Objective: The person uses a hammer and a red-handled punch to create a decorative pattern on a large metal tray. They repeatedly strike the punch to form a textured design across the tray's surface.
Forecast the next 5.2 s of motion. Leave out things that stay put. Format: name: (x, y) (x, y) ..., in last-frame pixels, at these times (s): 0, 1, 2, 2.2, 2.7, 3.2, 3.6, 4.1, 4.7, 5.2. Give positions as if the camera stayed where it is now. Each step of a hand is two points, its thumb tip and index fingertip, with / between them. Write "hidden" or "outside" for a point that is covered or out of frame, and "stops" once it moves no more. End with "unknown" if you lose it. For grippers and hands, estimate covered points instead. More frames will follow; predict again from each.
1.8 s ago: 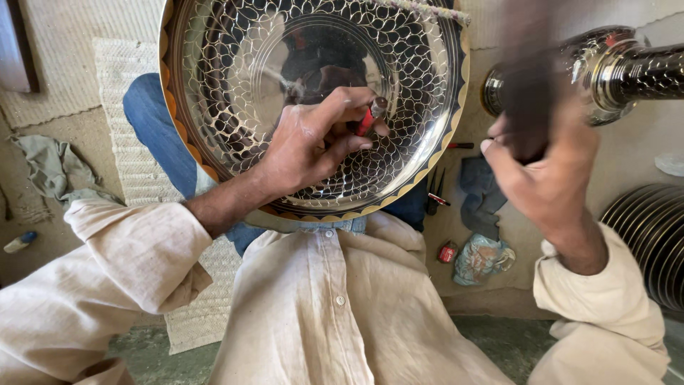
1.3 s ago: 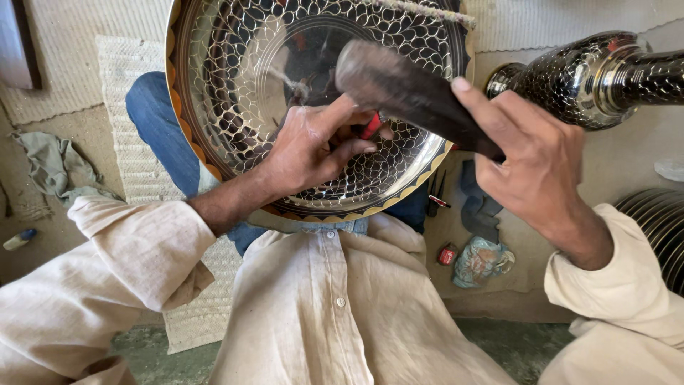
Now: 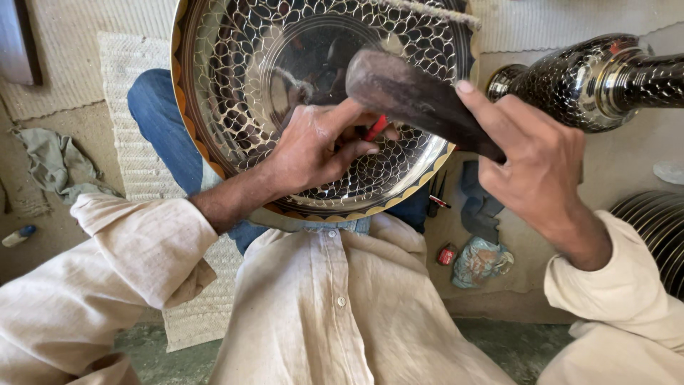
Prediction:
red-handled punch: (376, 127) (377, 126) (376, 129) (378, 132) (365, 140) (373, 159) stops
dark wooden hammer stick: (430, 103) (490, 79) (505, 83) (469, 101) (553, 134) (527, 120) (491, 110) (437, 115) (471, 87) (479, 87)
left hand: (375, 144)/(386, 101) (374, 143)/(383, 104) (372, 146)/(386, 107) (374, 149)/(389, 112) (370, 160)/(372, 113) (374, 181)/(370, 133) (374, 177)/(368, 132) (374, 179)/(370, 133) (373, 177)/(373, 130) (375, 177)/(376, 133)
right hand: (481, 142)/(490, 71) (479, 140)/(511, 63) (485, 149)/(526, 82) (483, 152)/(504, 90) (459, 169)/(526, 133) (468, 184)/(502, 156) (496, 178)/(517, 101) (483, 175)/(465, 102) (482, 169)/(493, 77) (482, 175)/(478, 93)

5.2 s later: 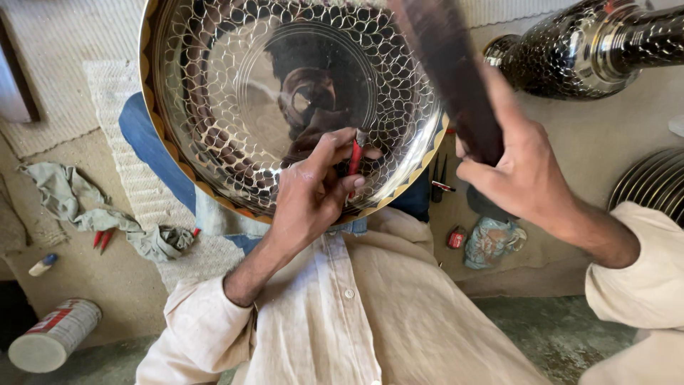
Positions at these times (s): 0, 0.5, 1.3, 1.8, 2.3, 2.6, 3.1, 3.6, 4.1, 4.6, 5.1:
red-handled punch: (356, 158) (356, 162) (358, 163) (352, 162) (372, 164) (375, 164) (376, 164) (376, 164) (377, 164) (375, 167) (371, 167)
dark wooden hammer stick: (454, 75) (404, 131) (422, 99) (411, 121) (547, 77) (616, 115) (494, 95) (500, 92) (465, 109) (429, 137) (429, 137)
left hand: (359, 180)/(353, 137) (359, 182)/(352, 136) (358, 181)/(353, 141) (358, 178)/(348, 137) (371, 184)/(370, 142) (375, 184)/(377, 141) (375, 182)/(381, 138) (373, 184)/(379, 139) (373, 182)/(379, 137) (374, 181)/(380, 138) (368, 180)/(372, 144)
right hand: (469, 165)/(452, 82) (471, 169)/(447, 95) (481, 172)/(440, 108) (474, 167)/(444, 102) (523, 135)/(601, 64) (528, 149)/(602, 90) (478, 169)/(483, 104) (478, 166)/(480, 100) (480, 178)/(473, 101) (481, 175)/(483, 93) (477, 182)/(476, 125)

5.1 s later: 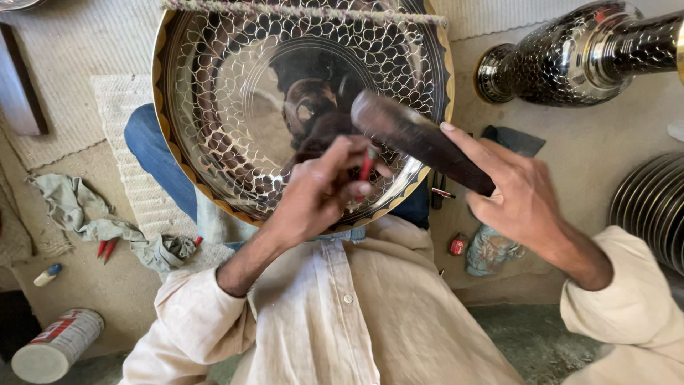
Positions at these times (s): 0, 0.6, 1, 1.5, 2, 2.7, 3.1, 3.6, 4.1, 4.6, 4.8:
large patterned metal tray: (303, 89) (305, 101) (309, 92) (302, 96) (303, 98) (305, 68) stops
red-handled punch: (367, 169) (252, 168) (132, 14) (132, 27) (131, 43) (326, 156) (327, 161) stops
dark wooden hammer stick: (423, 140) (555, 97) (512, 67) (467, 127) (530, 101) (517, 103) (430, 104) (412, 104) (413, 93) (391, 134) (397, 115)
left hand: (364, 182)/(368, 146) (267, 168)/(238, 154) (133, 49)/(123, 11) (138, 9)/outside (133, 56)/(111, 12) (330, 179)/(318, 130) (332, 182)/(322, 137) stops
right hand: (472, 183)/(468, 128) (466, 144)/(500, 110) (446, 114)/(478, 79) (406, 181)/(434, 154) (446, 158)/(481, 129) (455, 179)/(486, 143) (443, 182)/(474, 98) (450, 176)/(440, 88) (449, 177)/(425, 105) (451, 181)/(419, 97) (450, 179)/(413, 104)

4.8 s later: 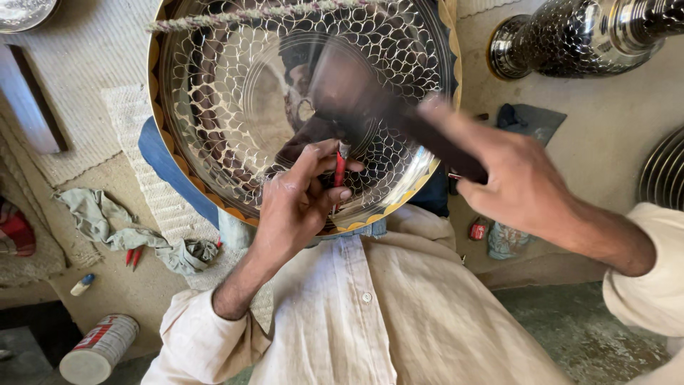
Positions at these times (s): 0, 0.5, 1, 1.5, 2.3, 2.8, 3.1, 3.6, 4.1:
dark wooden hammer stick: (404, 118) (401, 140) (410, 118) (438, 86) (433, 110) (409, 117) (400, 130) (411, 99) (418, 91)
right hand: (464, 180)/(420, 106) (469, 177)/(436, 97) (462, 180)/(434, 93) (464, 178)/(475, 73) (456, 175)/(472, 99) (469, 171)/(433, 105) (473, 170)/(427, 97) (466, 170)/(439, 82) (472, 174)/(434, 99)

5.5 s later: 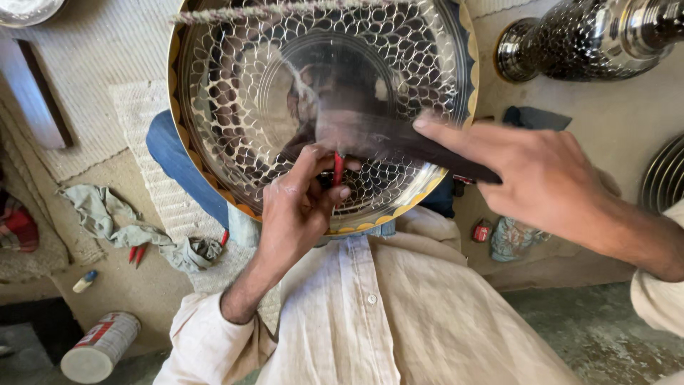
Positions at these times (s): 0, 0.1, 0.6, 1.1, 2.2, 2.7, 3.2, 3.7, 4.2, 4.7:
dark wooden hammer stick: (411, 143) (412, 132) (409, 125) (413, 142) (410, 126) (425, 101) (413, 133) (421, 104) (455, 76) (429, 111)
right hand: (486, 178)/(437, 112) (486, 170)/(437, 102) (487, 173)/(428, 109) (482, 172)/(436, 102) (491, 178)/(430, 105) (481, 173)/(458, 70) (486, 179)/(439, 103) (480, 176)/(442, 85) (472, 171)/(467, 61) (483, 178)/(447, 107)

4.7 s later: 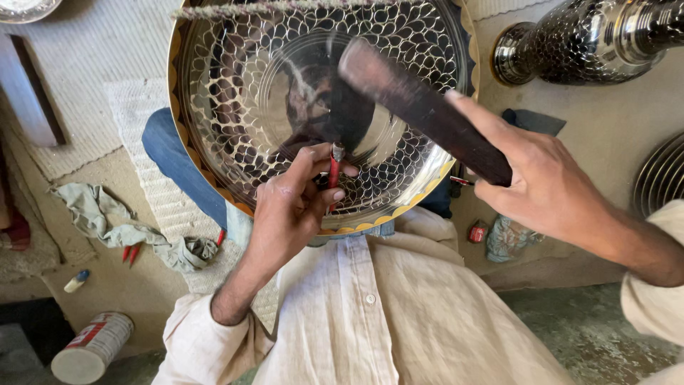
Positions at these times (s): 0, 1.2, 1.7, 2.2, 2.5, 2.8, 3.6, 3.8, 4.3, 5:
dark wooden hammer stick: (427, 110) (422, 99) (451, 68) (423, 133) (421, 87) (445, 76) (416, 121) (414, 128) (444, 95) (417, 134)
left hand: (337, 191)/(328, 151) (344, 171)/(328, 135) (342, 172)/(328, 138) (347, 173)/(335, 145) (344, 172)/(336, 138) stops
right hand: (480, 178)/(446, 107) (467, 135)/(491, 65) (464, 140)/(477, 51) (461, 149)/(437, 93) (466, 155)/(440, 91) (469, 154)/(452, 84) (477, 160)/(454, 89) (476, 160)/(455, 97) (499, 122)/(518, 70) (478, 159)/(443, 96)

